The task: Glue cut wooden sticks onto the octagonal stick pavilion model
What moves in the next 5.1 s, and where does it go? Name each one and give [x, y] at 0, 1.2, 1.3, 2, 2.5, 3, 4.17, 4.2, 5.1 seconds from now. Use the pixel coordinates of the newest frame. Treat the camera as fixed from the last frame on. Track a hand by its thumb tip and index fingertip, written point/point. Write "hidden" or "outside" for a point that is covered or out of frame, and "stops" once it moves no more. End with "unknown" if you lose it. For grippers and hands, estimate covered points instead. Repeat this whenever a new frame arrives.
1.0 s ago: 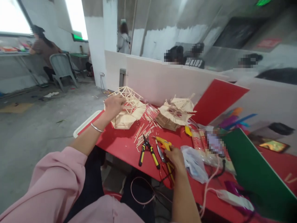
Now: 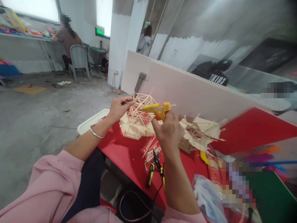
yellow hot glue gun: [159, 110] [158, 109] [159, 110] [171, 113] [175, 114] [163, 111] [189, 125] [190, 127] [183, 136]
thin wooden stick: [135, 102] [136, 103] [136, 103] [145, 107] [151, 109] [144, 103] hidden hidden hidden
left hand: [135, 102]/[134, 102] [136, 103]/[136, 103] [136, 103]/[136, 102] [145, 106]/[148, 106] [146, 108]/[145, 111] [144, 103]/[146, 104] [142, 110]/[144, 113] [142, 110]/[144, 113] [132, 103]/[135, 103]
right hand: [156, 117]/[164, 113] [157, 117]/[161, 114] [158, 118]/[162, 114] [170, 121]/[175, 119] [174, 123]/[178, 120] [164, 119]/[167, 115] [175, 128]/[184, 133] [176, 129]/[185, 135] [176, 138]/[175, 141]

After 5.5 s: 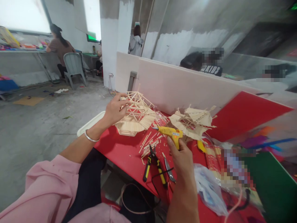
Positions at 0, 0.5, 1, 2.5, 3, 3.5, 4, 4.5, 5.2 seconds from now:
yellow hot glue gun: [172, 133] [234, 186] [183, 157] stops
large octagonal stick pavilion model with open roof frame: [134, 114] [134, 114] [135, 113] [131, 114] [129, 123] [134, 129] stops
thin wooden stick: hidden hidden hidden hidden [107, 132] [100, 128] hidden hidden hidden
left hand: [126, 105]/[131, 104] [143, 146]/[142, 148] [149, 141]/[146, 135] unknown
right hand: [167, 137]/[168, 140] [217, 193]/[217, 193] [182, 163]/[186, 161] [129, 133]/[134, 129] [137, 130]/[140, 126] [184, 160]/[186, 157] [171, 157]/[171, 152] [168, 159]/[168, 155] [167, 162]/[167, 157]

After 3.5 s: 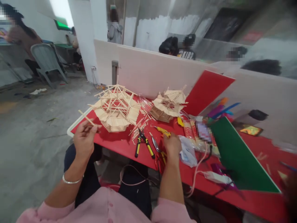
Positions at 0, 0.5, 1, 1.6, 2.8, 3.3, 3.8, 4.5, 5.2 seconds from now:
black and yellow wire cutters: [142, 141] [142, 141] [142, 141] [142, 141] [142, 141] [143, 141] [157, 141] [139, 144] [139, 144]
thin wooden stick: [87, 118] hidden hidden hidden hidden hidden hidden [133, 126] [132, 129]
left hand: [96, 127]/[92, 123] [119, 108]/[118, 108] [113, 106]/[112, 104] [113, 105]/[113, 108] [114, 105]/[112, 106] [112, 105]/[112, 107] [123, 110]/[122, 105] [142, 127]/[136, 126] [142, 130]/[137, 130]
right hand: [167, 136]/[169, 134] [157, 135]/[157, 132] [154, 137]/[154, 135] [153, 140]/[154, 137] [137, 149]/[146, 142] [140, 150]/[145, 143] [170, 148]/[154, 141] [132, 161]/[135, 140] [133, 161]/[135, 141]

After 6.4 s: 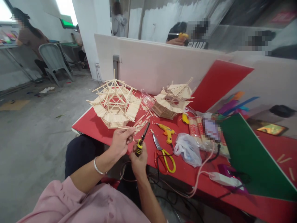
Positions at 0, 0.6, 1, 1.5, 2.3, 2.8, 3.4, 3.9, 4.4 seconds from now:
black and yellow wire cutters: [141, 142] [142, 141] [140, 142] [139, 140] [140, 140] [138, 141] [141, 141] [149, 148] [138, 146]
thin wooden stick: [128, 129] hidden hidden hidden hidden hidden hidden [129, 121] [132, 130]
left hand: [137, 127]/[134, 131] [116, 103]/[113, 108] [109, 101]/[109, 102] [110, 100]/[111, 102] [111, 101]/[113, 102] [112, 102]/[115, 102] [111, 99]/[115, 100] [131, 124]/[128, 129] [128, 133]/[134, 134]
right hand: [132, 153]/[135, 140] [140, 149]/[149, 139] [139, 147]/[146, 139] [137, 143]/[142, 137] [136, 144]/[139, 138] [136, 145]/[142, 138] [139, 145]/[147, 141] [160, 151]/[142, 136] [130, 156]/[139, 134]

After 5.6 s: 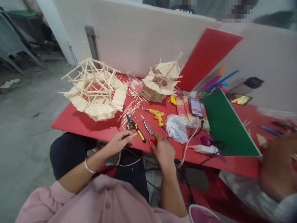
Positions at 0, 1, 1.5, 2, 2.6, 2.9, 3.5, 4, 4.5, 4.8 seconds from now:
scissors with red and yellow handles: [153, 134] [150, 141] [137, 143] [135, 146] [129, 146] stops
thin wooden stick: [133, 135] [133, 131] [125, 132] [122, 135] [115, 137] stops
left hand: [136, 137]/[134, 140] [135, 132]/[135, 134] [129, 134]/[130, 138] [126, 136]/[126, 140] [120, 137]/[120, 143] [120, 138]/[117, 145] stops
right hand: [155, 143]/[157, 134] [142, 148]/[147, 132] [132, 151]/[132, 136] [129, 153]/[129, 138] [125, 156]/[125, 141] [125, 155]/[125, 142] [125, 156]/[126, 142] stops

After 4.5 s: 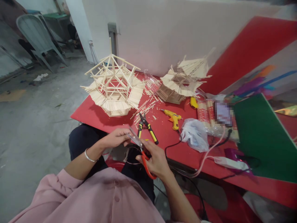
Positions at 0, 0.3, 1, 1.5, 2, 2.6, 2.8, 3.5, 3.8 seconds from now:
scissors with red and yellow handles: [142, 146] [141, 146] [134, 143] [128, 142] [129, 143] [129, 143] [128, 142] [117, 129] [114, 127]
thin wooden stick: [129, 136] [130, 136] [122, 112] hidden hidden hidden hidden hidden hidden
left hand: [134, 135]/[129, 143] [133, 135]/[130, 143] [120, 112]/[124, 113] [114, 83]/[121, 85] [117, 86]/[123, 83] [117, 85]/[122, 83] [118, 84]/[121, 85] [117, 83]/[121, 86] [117, 84]/[120, 87]
right hand: [136, 155]/[138, 140] [136, 155]/[137, 141] [129, 146]/[131, 137] [124, 148]/[128, 138] [125, 149]/[130, 139] [125, 149]/[130, 139] [125, 149]/[129, 139] [123, 138]/[119, 125] [129, 109]/[127, 104]

